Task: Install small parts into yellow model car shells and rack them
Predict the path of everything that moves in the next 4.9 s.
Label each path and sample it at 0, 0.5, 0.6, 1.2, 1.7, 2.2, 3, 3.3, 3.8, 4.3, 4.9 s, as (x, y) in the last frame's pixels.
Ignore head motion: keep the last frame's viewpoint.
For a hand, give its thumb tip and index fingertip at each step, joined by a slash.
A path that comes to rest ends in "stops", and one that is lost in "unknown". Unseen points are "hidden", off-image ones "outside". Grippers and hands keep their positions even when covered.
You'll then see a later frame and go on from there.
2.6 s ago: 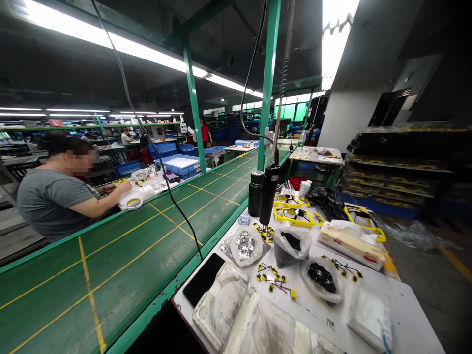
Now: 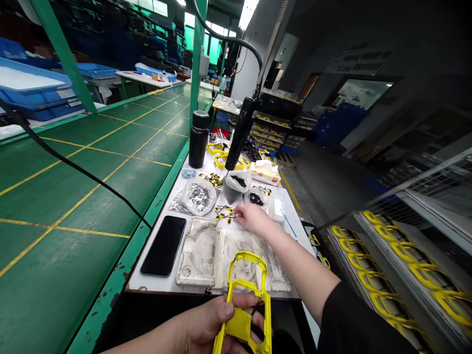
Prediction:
yellow model car shell: (243, 317) (244, 318) (244, 319) (248, 332) (249, 340) (248, 340) (248, 344) (250, 345) (249, 347) stops
wired pair of small yellow light parts: (231, 216) (241, 220) (245, 218) (320, 311) (304, 333) (286, 308) outside (305, 349) (289, 328) (279, 303) (278, 318)
left hand: (230, 309)/(259, 304) (232, 312)/(261, 306) (232, 314)/(261, 307) (237, 307)/(264, 305) (239, 305)/(263, 306) (238, 304)/(261, 306) (238, 306)/(262, 307) (240, 307)/(263, 308) (240, 304)/(262, 311) (241, 305)/(265, 310) (243, 306)/(262, 321)
right hand: (233, 219)/(235, 215) (240, 217)/(243, 216) (246, 215)/(247, 216) (317, 301)/(319, 293) (299, 318)/(315, 311) (291, 307)/(305, 303) (314, 345)/(328, 330) (308, 348)/(317, 330) (296, 324)/(304, 312) (286, 301)/(291, 295) (282, 312)/(289, 298)

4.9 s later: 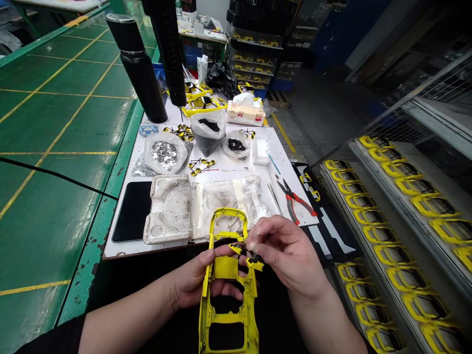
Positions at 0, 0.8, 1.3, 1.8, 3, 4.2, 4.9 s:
yellow model car shell: (227, 282) (269, 299) (311, 316) (319, 318) (318, 320) (308, 310) (290, 298)
wired pair of small yellow light parts: (247, 256) (270, 249) (288, 239) hidden (308, 246) (302, 241) (284, 233)
left hand: (216, 250)/(242, 256) (252, 252)/(283, 265) (297, 258)/(304, 263) (306, 241)/(301, 235) (307, 256)/(290, 242) (303, 249)/(290, 238) (284, 242)/(273, 230)
right hand: (252, 250)/(259, 235) (284, 255)/(270, 253) (303, 270)/(281, 264) (314, 269)/(286, 244) (329, 264)/(318, 249) (323, 254)/(312, 237) (302, 243)/(292, 230)

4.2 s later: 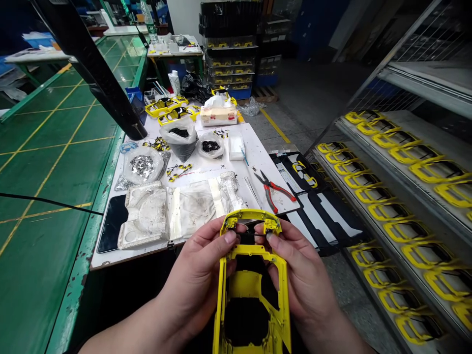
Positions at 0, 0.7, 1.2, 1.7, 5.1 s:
yellow model car shell: (250, 288) (238, 280) (232, 280) (227, 281) hidden
wired pair of small yellow light parts: (251, 225) (237, 220) (232, 221) (226, 221) hidden
left hand: (242, 231)/(240, 223) (230, 227)/(227, 219) (222, 229)/(220, 220) (216, 230)/(217, 222) unknown
right hand: (269, 234)/(268, 221) (252, 227)/(253, 217) (248, 227)/(253, 218) (242, 227)/(247, 216) (137, 143)/(142, 141)

